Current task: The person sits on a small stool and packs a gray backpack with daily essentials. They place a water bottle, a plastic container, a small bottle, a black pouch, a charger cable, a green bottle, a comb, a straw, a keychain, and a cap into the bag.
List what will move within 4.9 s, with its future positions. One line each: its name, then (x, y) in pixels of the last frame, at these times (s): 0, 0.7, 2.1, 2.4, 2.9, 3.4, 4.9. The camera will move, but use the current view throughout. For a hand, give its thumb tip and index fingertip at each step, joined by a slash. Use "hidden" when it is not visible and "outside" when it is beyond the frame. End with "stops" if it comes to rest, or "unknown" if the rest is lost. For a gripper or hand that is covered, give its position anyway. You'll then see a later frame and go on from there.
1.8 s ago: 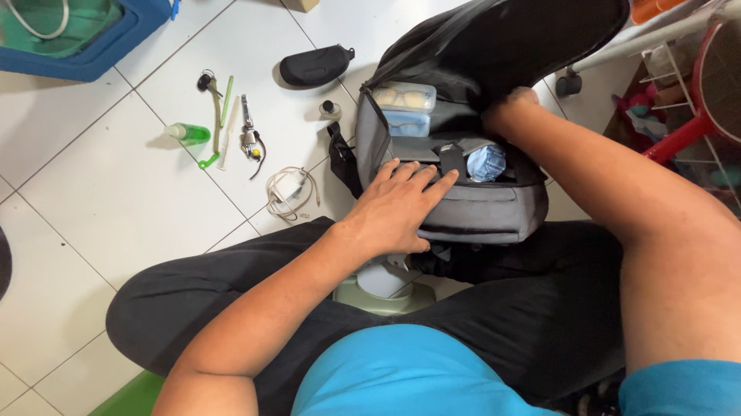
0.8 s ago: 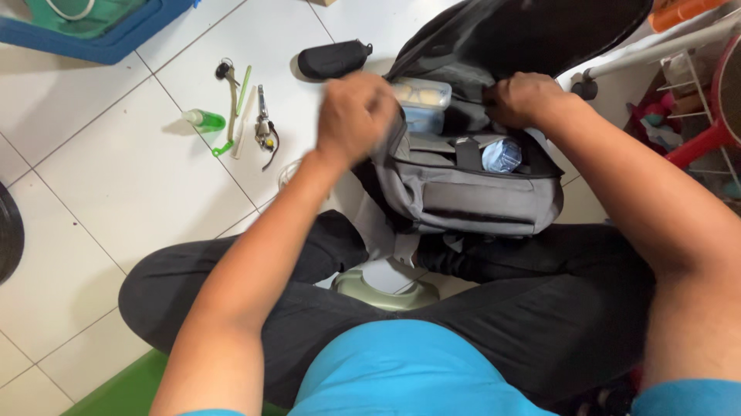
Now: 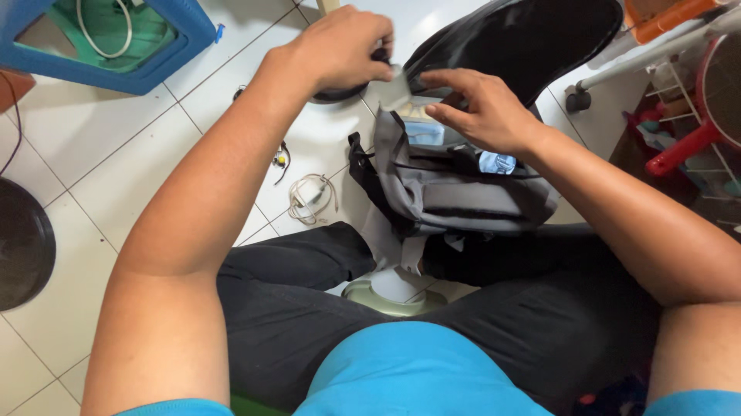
gray backpack: (469, 150) (459, 141) (453, 138) (455, 141) (455, 141) (456, 141) (447, 141)
left hand: (387, 77)/(379, 54) (483, 202)/(454, 146) (456, 240)/(453, 164) (456, 239)/(453, 164) (454, 239)/(450, 164) (454, 241)/(452, 166) (338, 112)/(333, 74)
right hand: (426, 110)/(423, 75) (492, 107)/(499, 85) (486, 124)/(489, 124) (491, 136)/(490, 127) (488, 128)/(498, 126) (486, 121)/(496, 125) (474, 137)/(470, 107)

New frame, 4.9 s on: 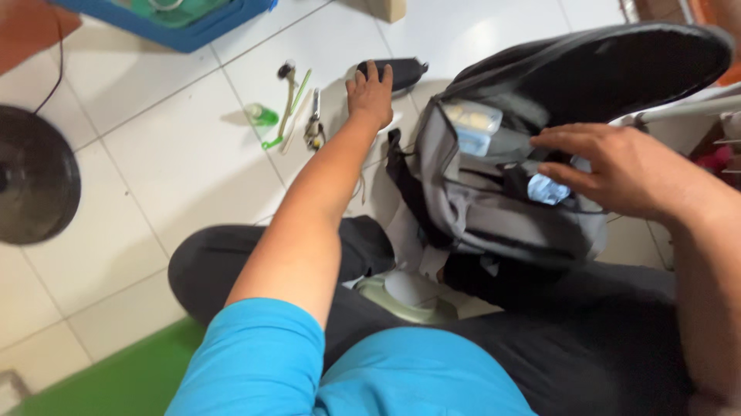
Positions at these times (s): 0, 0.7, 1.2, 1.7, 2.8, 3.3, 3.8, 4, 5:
black zippered glasses case: (391, 75) (402, 94) (503, 112) (492, 177) (469, 199) (484, 203) (482, 200) (482, 212) (462, 130)
gray backpack: (509, 171) (522, 168) (526, 188) stops
left hand: (382, 108)/(385, 67) (403, 119)/(387, 85) (464, 135)/(495, 89) (491, 187)/(479, 135) (474, 225)/(485, 163) (503, 250)/(491, 169) (500, 241)/(478, 166) (496, 254)/(475, 180) (433, 56)/(454, 82)
right hand: (540, 173)/(538, 138) (527, 170)/(524, 145) (495, 154)/(525, 68) (509, 164)/(492, 127) (531, 175)/(530, 161) (520, 183)/(505, 161) (509, 179)/(516, 165) (509, 193)/(505, 180) (446, 221)/(456, 225)

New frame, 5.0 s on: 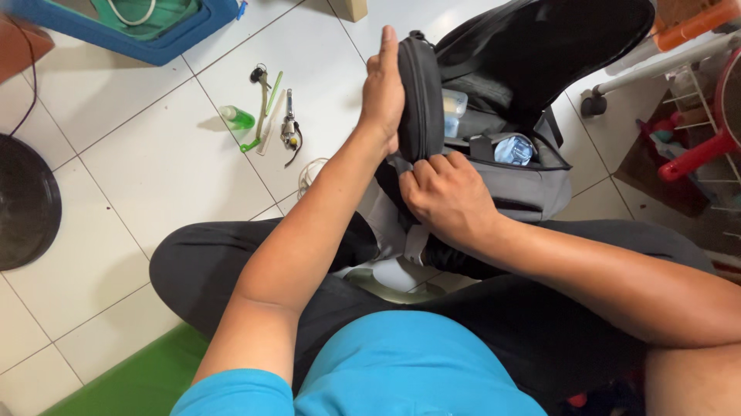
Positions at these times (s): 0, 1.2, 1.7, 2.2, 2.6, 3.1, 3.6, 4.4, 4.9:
black zippered glasses case: (419, 98) (409, 92) (411, 89) (400, 87) (387, 73) (416, 69) (426, 98) (442, 82) (462, 72)
left hand: (383, 31)/(409, 58) (367, 88)/(399, 48) (380, 82)/(398, 37) (404, 61)/(381, 36) (369, 33)/(374, 34) (449, 92)/(392, 13) (438, 136)/(431, 40) (448, 109)/(422, 13) (488, 93)/outside
right hand: (413, 186)/(423, 189) (449, 120)/(462, 93) (447, 111)/(461, 82) (439, 125)/(439, 100) (416, 143)/(412, 150) (452, 115)/(443, 134) (466, 103)/(457, 119) (476, 73)/(480, 75) (493, 98)/(483, 42)

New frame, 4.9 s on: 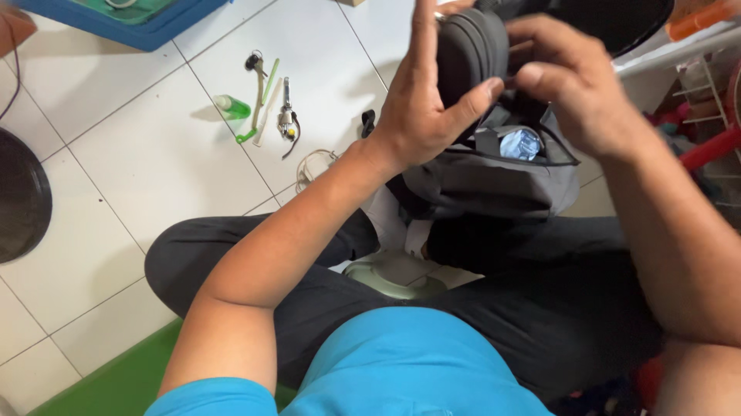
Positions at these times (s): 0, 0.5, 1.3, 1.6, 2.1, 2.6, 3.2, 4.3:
black zippered glasses case: (471, 64) (560, 54) (464, 86) (439, 95) stops
white charger with coiled cable: (316, 169) (316, 169) (316, 169) (316, 169) (316, 169) (316, 169) (330, 169) (386, 55)
gray backpack: (484, 135) (484, 135) (481, 130) (481, 128) (473, 129) (462, 138) (468, 139) (483, 137)
left hand: (498, 86)/outside (496, 206)/(510, 68) (428, 207)/(480, 156) (432, 207)/(481, 154) (442, 212)/(477, 148) (321, 155)/(309, 127) (329, 172)/(322, 147) (357, 31)/(382, 20)
right hand: (503, 91)/(493, 32) (555, 74)/(568, 17) (485, 98)/(484, 65) (456, 96)/(459, 76) (454, 102)/(468, 78) (432, 176)/(436, 147) (400, 205)/(397, 171) (400, 94)/(409, 62)

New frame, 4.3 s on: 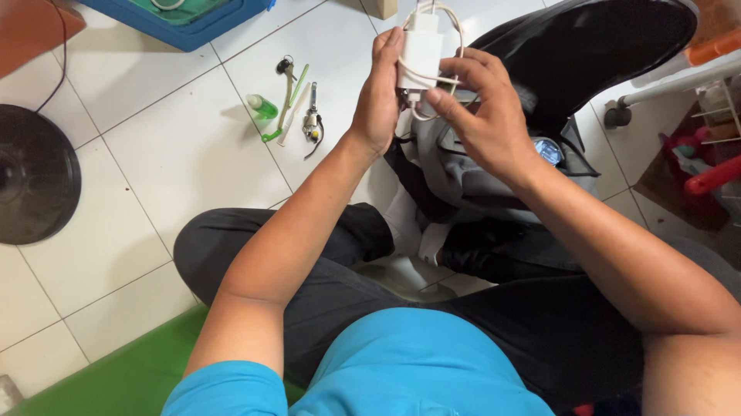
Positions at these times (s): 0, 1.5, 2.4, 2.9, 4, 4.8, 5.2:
white charger with coiled cable: (421, 60) (494, 71) (565, 95) (489, 125) (512, 121) stops
green spray bottle: (263, 107) (263, 107) (263, 107) (263, 107) (263, 107) (396, 103) (491, 101)
gray backpack: (507, 139) (507, 139) (498, 138) (490, 135) (487, 146) (493, 144) (514, 141)
left hand: (394, 38)/(416, 30) (515, 80)/(515, 53) (475, 222)/(521, 151) (473, 224)/(518, 155) (345, 120)/(341, 100) (294, 89)/(299, 90) (493, 78)/(478, 68)
right hand: (431, 98)/(440, 69) (485, 122)/(498, 3) (512, 128)/(499, 98) (499, 135)/(489, 104) (471, 185)/(468, 153) (466, 156)/(459, 133) (470, 116)/(482, 76)

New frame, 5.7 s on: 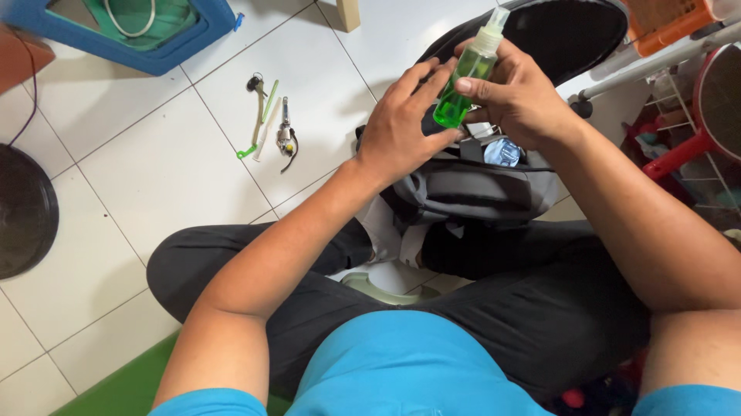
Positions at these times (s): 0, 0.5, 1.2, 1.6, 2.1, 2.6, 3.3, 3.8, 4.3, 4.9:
green spray bottle: (469, 72) (479, 79) (483, 83) (487, 100) (515, 79) (510, 95) hidden hidden (510, 113) (510, 113)
gray backpack: (475, 144) (475, 144) (475, 144) (475, 144) (467, 140) (467, 145) (468, 145) (467, 147) (459, 150) (460, 142)
left hand: (462, 138)/(450, 63) (464, 130)/(454, 82) (480, 135)/(482, 89) (474, 137)/(480, 87) (452, 226)/(467, 139) (434, 228)/(464, 167) (434, 227)/(464, 164) (445, 228)/(451, 153) (348, 145)/(329, 131) (303, 146)/(293, 137)
right hand: (463, 83)/(461, 51) (496, 93)/(469, 58) (476, 90)/(494, 61) (510, 78)/(491, 66) (518, 86)/(534, 63) (524, 95)/(526, 83) (514, 109)/(520, 111) (472, 139)/(481, 130) (450, 188)/(458, 171) (446, 184)/(461, 175)

